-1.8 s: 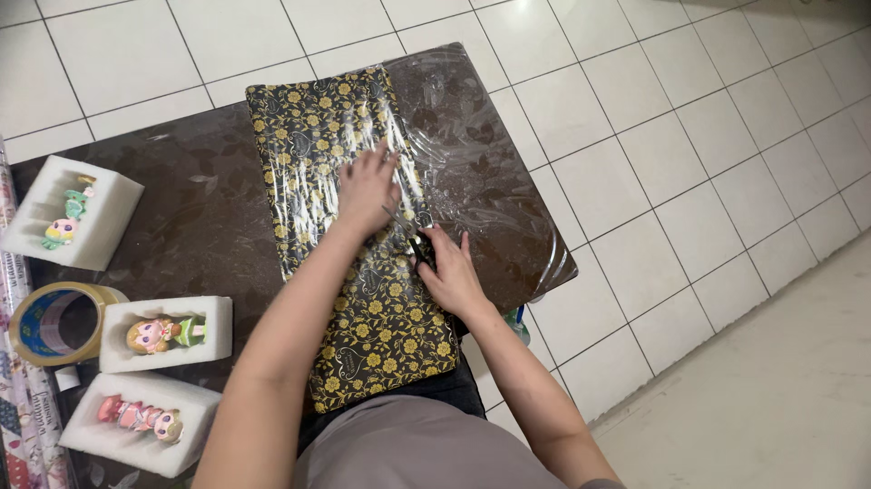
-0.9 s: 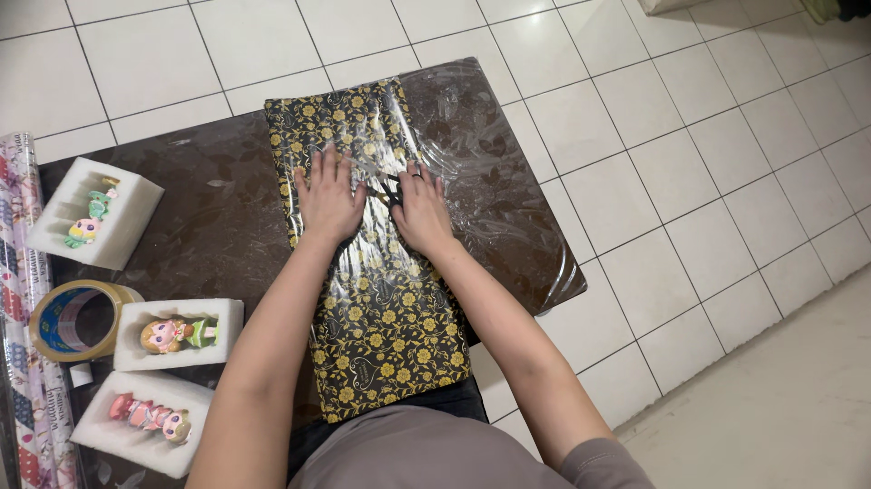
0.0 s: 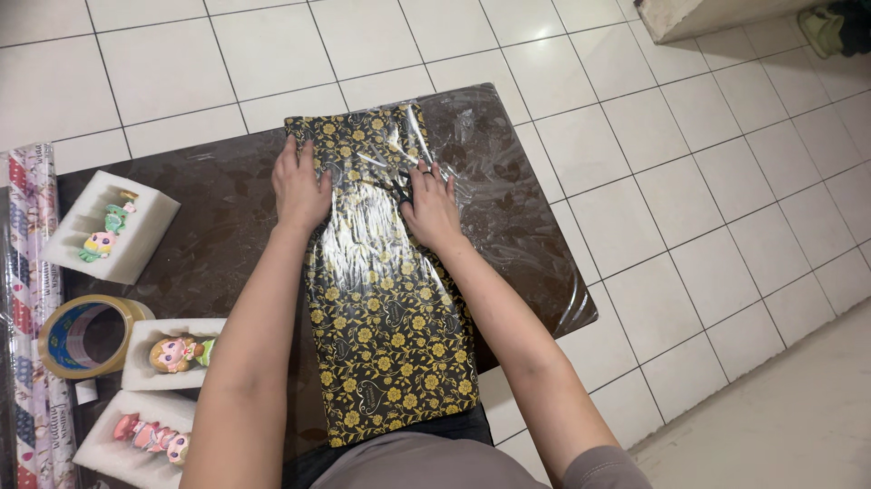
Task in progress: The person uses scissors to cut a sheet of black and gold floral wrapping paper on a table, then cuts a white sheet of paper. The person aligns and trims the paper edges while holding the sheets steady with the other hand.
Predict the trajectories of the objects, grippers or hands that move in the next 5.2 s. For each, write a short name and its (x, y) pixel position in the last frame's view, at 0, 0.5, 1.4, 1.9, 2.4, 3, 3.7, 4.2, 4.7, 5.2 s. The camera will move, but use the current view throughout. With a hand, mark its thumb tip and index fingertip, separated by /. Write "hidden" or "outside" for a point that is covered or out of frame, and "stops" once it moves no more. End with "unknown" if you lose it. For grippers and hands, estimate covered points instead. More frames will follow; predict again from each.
black-handled scissors: (404, 186) (396, 185) (470, 247) (452, 275) (447, 280) (450, 301) (480, 284) (488, 279) (493, 303) (497, 318)
left hand: (329, 173)/(307, 140) (328, 173)/(330, 148) (427, 165)/(431, 138) (445, 185)/(430, 172) (431, 213)/(430, 173) (435, 226)/(436, 196) stops
right hand: (408, 203)/(415, 169) (408, 202)/(417, 169) (465, 259)/(474, 242) (454, 299)/(464, 267) (450, 306)/(463, 275) (440, 323)/(460, 293) (470, 293)/(473, 278) (503, 306)/(507, 281) (506, 329)/(507, 300) (512, 346)/(511, 316)

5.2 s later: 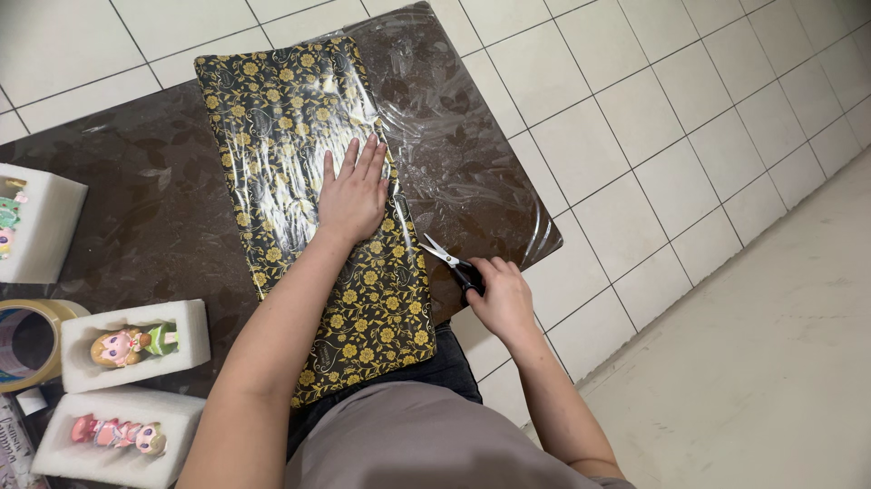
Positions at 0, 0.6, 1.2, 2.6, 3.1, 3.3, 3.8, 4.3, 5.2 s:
black-handled scissors: (457, 265) (441, 248) (418, 203) (410, 202) (407, 201) (412, 201) (408, 196) (409, 187) (410, 188)
left hand: (385, 181)/(380, 144) (385, 181)/(381, 143) (385, 186)/(381, 143) (384, 190)/(381, 144) (384, 190)/(380, 146) (384, 191)/(382, 146) (385, 191)/(382, 146) (386, 192)/(384, 146) (387, 152)/(384, 116)
right hand: (474, 292)/(471, 262) (455, 275)/(457, 245) (427, 230)/(439, 210) (413, 224)/(432, 204) (412, 218)/(429, 204) (414, 221)/(433, 203) (410, 217)/(430, 201) (409, 205)/(428, 190) (411, 210)/(432, 179)

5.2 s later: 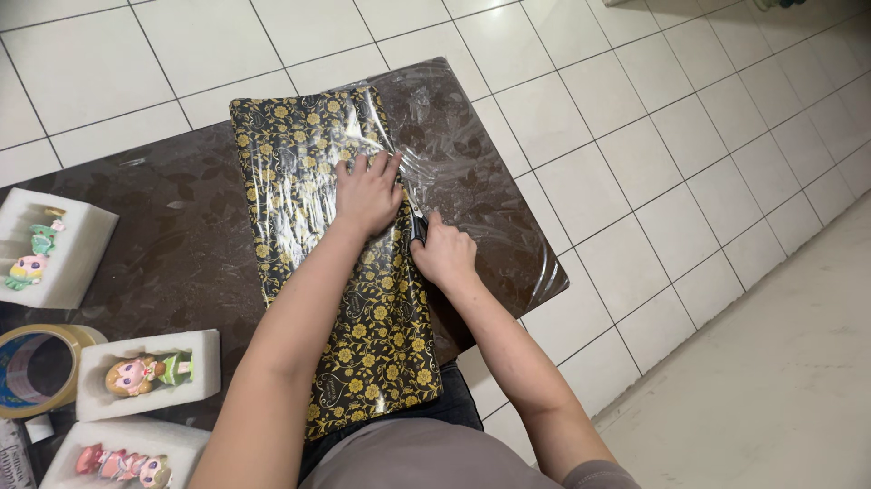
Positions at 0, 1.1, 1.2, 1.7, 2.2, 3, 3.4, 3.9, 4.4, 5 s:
black-handled scissors: (418, 221) (416, 222) (416, 221) (417, 220) (415, 216) (414, 212) (428, 189) (428, 216) stops
left hand: (396, 188)/(394, 154) (402, 157)/(389, 120) (399, 159)/(388, 121) (387, 156)/(384, 148) (389, 176)/(385, 143) stops
right hand: (419, 242)/(439, 213) (417, 243)/(436, 221) (417, 242)/(435, 225) (419, 241)/(436, 224) (415, 235)/(433, 217) (413, 230)/(432, 214) (424, 212)/(443, 200) (430, 239)/(447, 219) stops

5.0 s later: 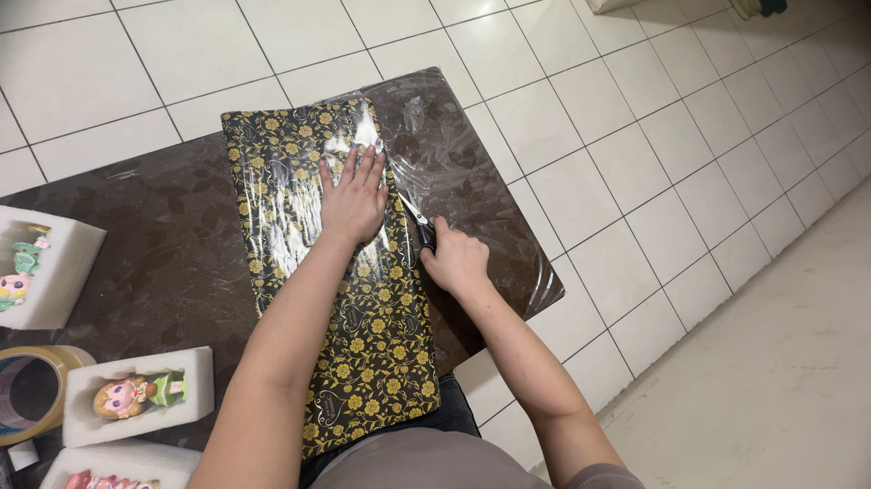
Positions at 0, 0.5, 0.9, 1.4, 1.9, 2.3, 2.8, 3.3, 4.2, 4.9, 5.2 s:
black-handled scissors: (423, 227) (410, 206) (406, 204) (406, 197) (403, 191) (400, 184) (402, 182) (402, 177) (397, 164) (399, 153) (410, 142)
left hand: (384, 187)/(379, 154) (384, 189)/(380, 154) (383, 192)/(379, 154) (382, 191)/(379, 153) (382, 191)/(378, 151) (380, 178)/(375, 147) (374, 162)/(378, 126) (373, 166)/(368, 126) (375, 165)/(378, 126) (376, 166)/(369, 124) (375, 168)/(369, 127)
right hand: (426, 251)/(441, 229) (411, 226)/(428, 206) (408, 223)/(425, 199) (406, 216)/(423, 196) (403, 209)/(421, 189) (399, 200)/(416, 181) (401, 200)/(418, 181) (401, 196)/(418, 177) (401, 182)/(413, 168) (401, 175)/(415, 160) (413, 166)/(426, 148)

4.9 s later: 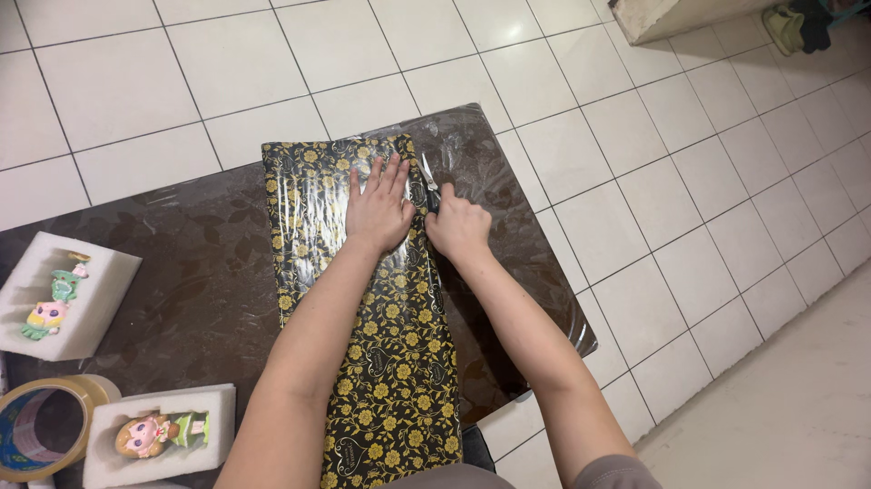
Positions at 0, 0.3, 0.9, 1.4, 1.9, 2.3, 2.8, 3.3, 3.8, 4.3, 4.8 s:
black-handled scissors: (431, 190) (443, 180) (440, 194) (428, 183) (426, 176) (428, 165) (426, 145) (447, 280) (442, 285) (440, 270) (425, 247)
left hand: (407, 202)/(402, 160) (407, 204)/(403, 162) (407, 205)/(403, 163) (407, 205)/(403, 162) (408, 205)/(403, 163) (409, 205)/(404, 162) (408, 206)/(403, 163) (342, 181)/(333, 152) (311, 286)/(259, 259) (316, 272)/(244, 263) (307, 265)/(251, 258)
right hand: (433, 213)/(448, 198) (445, 204)/(460, 186) (444, 218)/(458, 197) (432, 203)/(444, 182) (431, 202)/(445, 184) (431, 192)/(444, 174) (437, 172)/(440, 160) (438, 290)/(449, 274) (433, 295)/(449, 280) (421, 286)/(438, 261) (430, 276)/(438, 254)

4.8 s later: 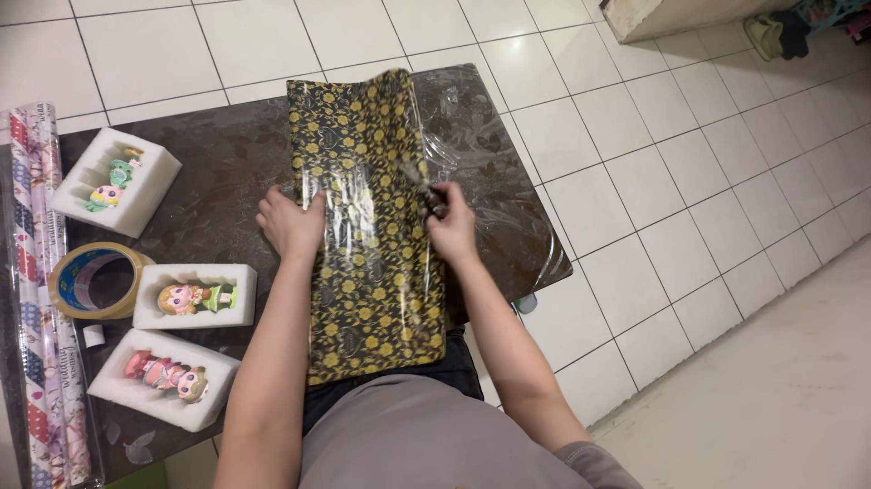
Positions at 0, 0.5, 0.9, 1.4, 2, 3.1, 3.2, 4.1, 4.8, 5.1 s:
black-handled scissors: (425, 187) (560, 191) (537, 191) (409, 169) (494, 172) (522, 219) (524, 224) hidden hidden hidden
black and gold floral wrapping paper sheet: (369, 228) (369, 228) (331, 223) (330, 208) (376, 191) (368, 176) (347, 172) (373, 185) stops
smaller black and gold floral wrapping paper piece: hidden (494, 223) (469, 220) (485, 283) stops
left hand: (322, 197)/(274, 189) (341, 218)/(285, 197) (274, 199)/(254, 175) (279, 201)/(273, 172) (323, 170)/(313, 142) (302, 193)/(311, 189) (284, 190)/(292, 189) (371, 247)/(363, 238) (229, 209)/(205, 182) (251, 224)/(204, 191)
right hand: (428, 214)/(436, 194) (556, 208)/(565, 194) (534, 204)/(545, 186) (387, 180)/(396, 176) (463, 181)/(480, 170) (512, 237)/(533, 225) (511, 244)/(530, 230) (403, 245)/(385, 229) (399, 245)/(387, 226) (355, 239)/(305, 223)

